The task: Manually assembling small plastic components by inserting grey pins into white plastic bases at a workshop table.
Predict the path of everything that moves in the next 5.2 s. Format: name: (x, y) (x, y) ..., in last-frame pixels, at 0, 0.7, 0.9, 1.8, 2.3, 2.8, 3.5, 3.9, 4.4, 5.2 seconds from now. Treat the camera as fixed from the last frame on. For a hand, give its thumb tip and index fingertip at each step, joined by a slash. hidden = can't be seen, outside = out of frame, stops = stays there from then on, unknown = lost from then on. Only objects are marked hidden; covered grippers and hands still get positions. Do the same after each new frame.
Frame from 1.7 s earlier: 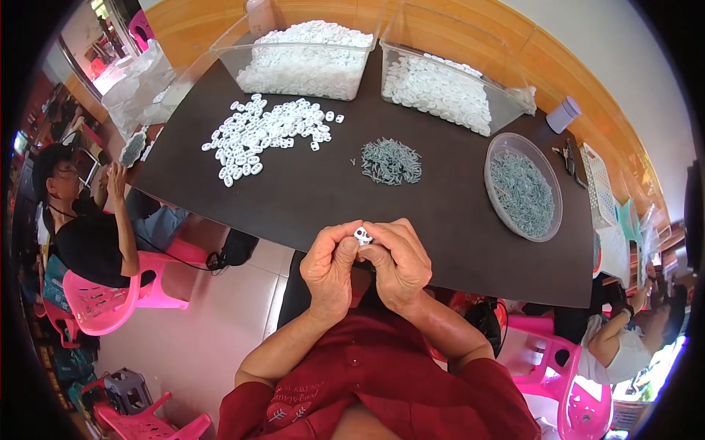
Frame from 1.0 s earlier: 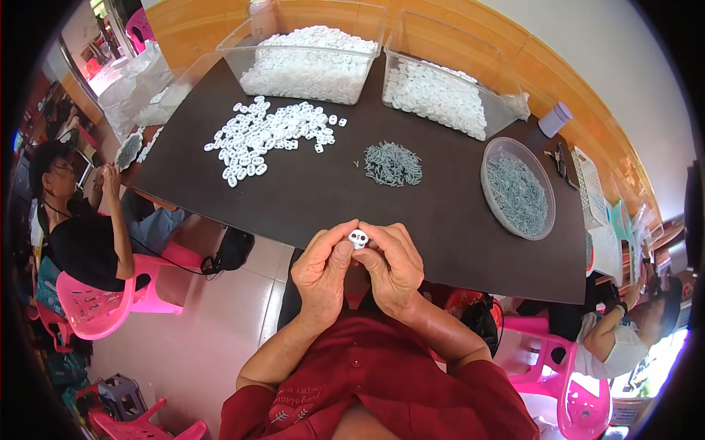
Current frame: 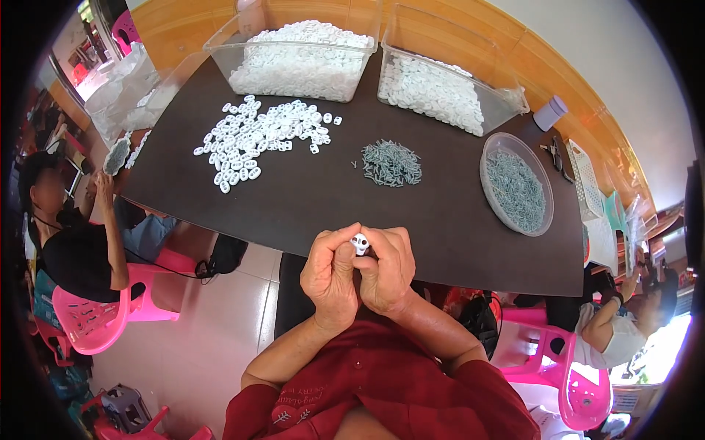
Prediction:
white plastic cord lock assembly: (360, 243) (361, 238) (362, 234) (476, 62) hidden hidden hidden hidden hidden hidden
left hand: (350, 246)/(356, 230) (355, 239)/(354, 225) (357, 234)/(355, 222) (307, 163)/(310, 155) (306, 153)/(311, 152) (313, 161)/(311, 154) (313, 161)/(314, 153) (315, 164)/(314, 158) (312, 174)/(316, 163) (305, 147)/(303, 136)
right hand: (354, 252)/(366, 229) (357, 240)/(367, 225) (357, 235)/(366, 222) (478, 61)/(481, 57) (438, 105)/(438, 98) (356, 166)/(358, 164) (359, 163)/(359, 155) (360, 162)/(356, 157) (368, 159)/(364, 155) (341, 182)/(338, 176)

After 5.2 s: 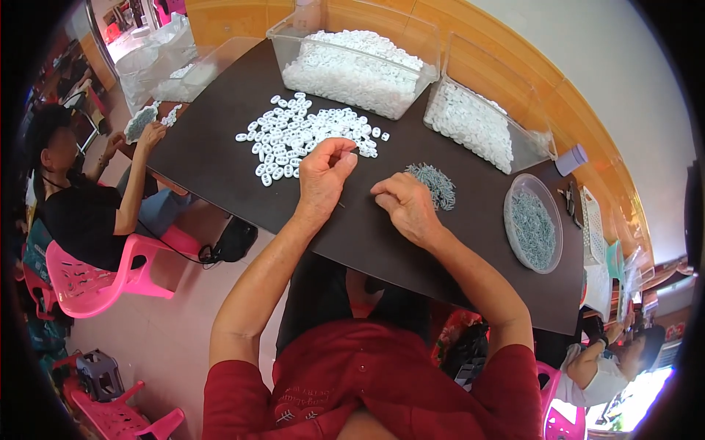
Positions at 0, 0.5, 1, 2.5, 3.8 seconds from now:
small white plastic insert: (356, 151) (336, 153) (314, 202) (360, 235) (362, 222)
small grey pin: (342, 205) hidden hidden (369, 238) (368, 221)
left hand: (355, 157)/(354, 146) (334, 162)/(334, 152) (314, 199)/(315, 195) (361, 236)/(364, 235) (362, 223)/(365, 219)
right hand: (382, 196)/(380, 191) (350, 192)/(354, 191) (353, 188)/(356, 184) (377, 241)/(377, 228) (376, 219)/(376, 214)

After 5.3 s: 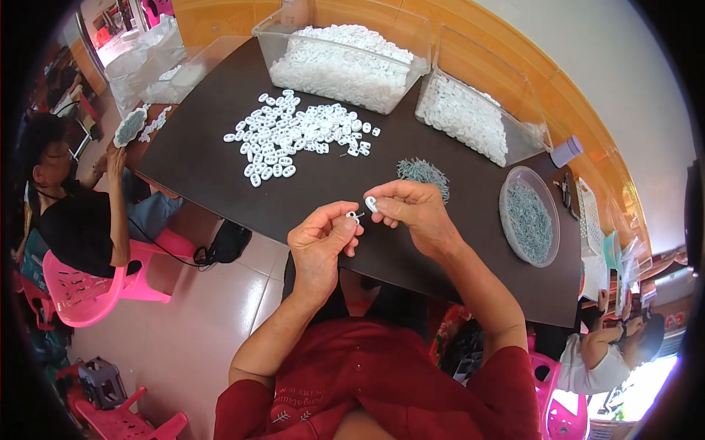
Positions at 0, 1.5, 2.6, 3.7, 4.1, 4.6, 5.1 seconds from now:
small white plastic insert: (351, 217) (355, 230) (356, 230) (361, 234) (358, 235) (360, 239) (362, 241)
white oval plastic shell: (371, 203) (358, 223) (359, 225) (360, 228) (360, 230) (359, 235) (363, 236)
left hand: (352, 218)/(354, 206) (359, 233)/(355, 210) (358, 231)/(356, 213) (355, 233)/(354, 215) (349, 233)/(351, 216) (349, 237)/(351, 227) (353, 239)/(357, 225)
right hand: (380, 202)/(371, 196) (372, 227)/(364, 220) (369, 229)/(363, 216) (364, 244)/(364, 219) (359, 245)/(362, 221) (361, 243)/(364, 226) (361, 245)/(368, 228)

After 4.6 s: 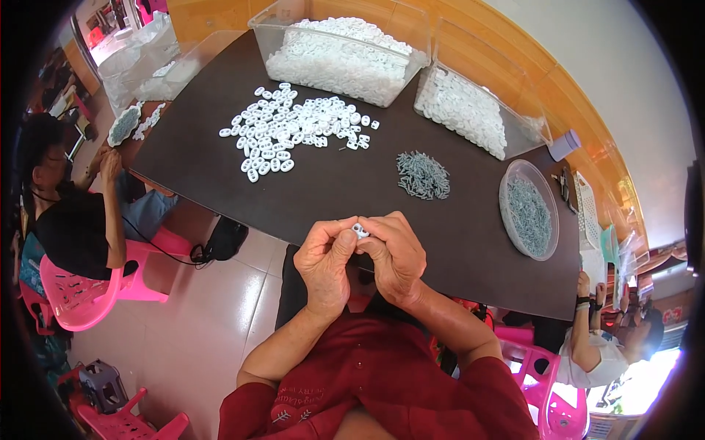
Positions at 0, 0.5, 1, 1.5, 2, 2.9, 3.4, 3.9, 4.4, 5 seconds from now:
small white plastic insert: (361, 234) (363, 236) (365, 248) (367, 239) hidden hidden hidden hidden hidden hidden
white oval plastic shell: (360, 230) (364, 232) (366, 244) (368, 237) (491, 92) hidden hidden hidden hidden hidden
small white plastic insert: (374, 124) (374, 124) (374, 124) (374, 124) (374, 124) (374, 124) (375, 141) (374, 161) (374, 185) (369, 213)
small grey pin: (342, 148) (342, 148) (342, 148) (342, 148) (342, 148) (363, 169) (399, 178) (442, 190) (400, 211) (381, 226)
left hand: (350, 232)/(352, 222) (355, 235)/(358, 220) (356, 251)/(361, 233) (361, 240)/(363, 224) (328, 156)/(328, 147) (357, 166)/(350, 176) (376, 128)/(375, 126) (382, 130)/(382, 128) (371, 180)/(368, 185) (361, 205)/(365, 211)
right hand: (362, 238)/(365, 221) (362, 241)/(370, 223) (361, 248)/(371, 233) (368, 242)/(373, 232) (495, 101)/(496, 94) (366, 178)/(369, 172) (417, 186)/(419, 183) (433, 198)/(436, 194) (397, 217)/(397, 211) (383, 227)/(381, 222)

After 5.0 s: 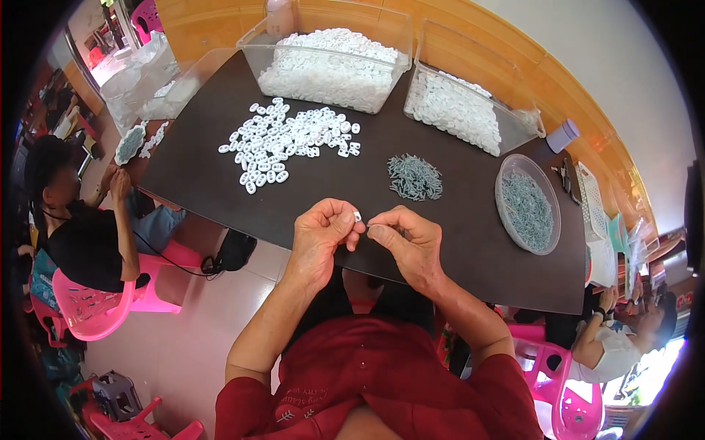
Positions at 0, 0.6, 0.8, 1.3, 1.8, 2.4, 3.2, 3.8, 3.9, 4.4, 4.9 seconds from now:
small white plastic insert: (357, 217) (352, 221) (352, 224) (352, 227) (352, 227) (347, 226) (335, 206) (334, 211) (335, 210) (333, 209) (341, 216)
small grey pin: (367, 228) (360, 223) (358, 226) (356, 228) hidden hidden (339, 206) (338, 210) (339, 210) (337, 209) (343, 218)
white oval plastic shell: (356, 128) (356, 128) (356, 128) (356, 128) (356, 128) (356, 128) (356, 128) (357, 132) (360, 134) (359, 197) (357, 214)
left hand: (351, 209)/(356, 215) (353, 220)/(355, 218) (351, 222)/(355, 222) (352, 226)/(354, 225) (355, 229)/(355, 225) (350, 226)/(351, 224) (334, 208)/(337, 206) (336, 211)/(338, 209) (337, 211)/(339, 209) (334, 210)/(336, 208) (341, 215)/(345, 213)
right hand: (374, 229)/(373, 225) (370, 226)/(370, 223) (371, 229)/(368, 224) (366, 230)/(369, 229) (364, 232)/(368, 232) (362, 229)/(362, 228) (367, 147)/(365, 140) (358, 131)/(365, 128) (362, 135)/(369, 131) (364, 198)/(360, 190) (359, 217)/(352, 210)

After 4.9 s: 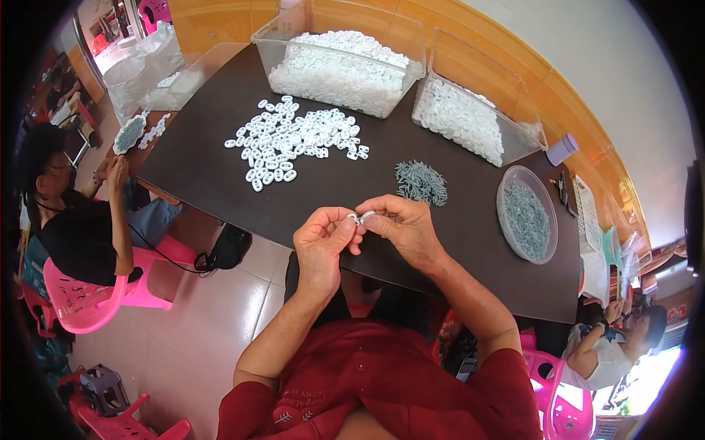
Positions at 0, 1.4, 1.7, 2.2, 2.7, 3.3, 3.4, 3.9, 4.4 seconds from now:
small white plastic insert: (352, 218) (356, 229) (353, 230) (354, 230) (354, 233) (360, 230) (361, 229) (361, 225) (363, 230)
left hand: (351, 217)/(354, 216) (356, 230)/(356, 223) (355, 232)/(355, 224) (355, 233)/(354, 225) (354, 234)/(356, 227) (362, 230)/(361, 216) (362, 230)/(362, 215) (356, 224)/(358, 209) (353, 228)/(358, 216)
right hand: (368, 220)/(361, 213) (375, 217)/(368, 212) (373, 218)/(365, 211) (372, 217)/(364, 211) (372, 222)/(365, 215) (374, 223)/(368, 219) (374, 223)/(368, 218) (368, 237)/(367, 215) (366, 237)/(369, 219)

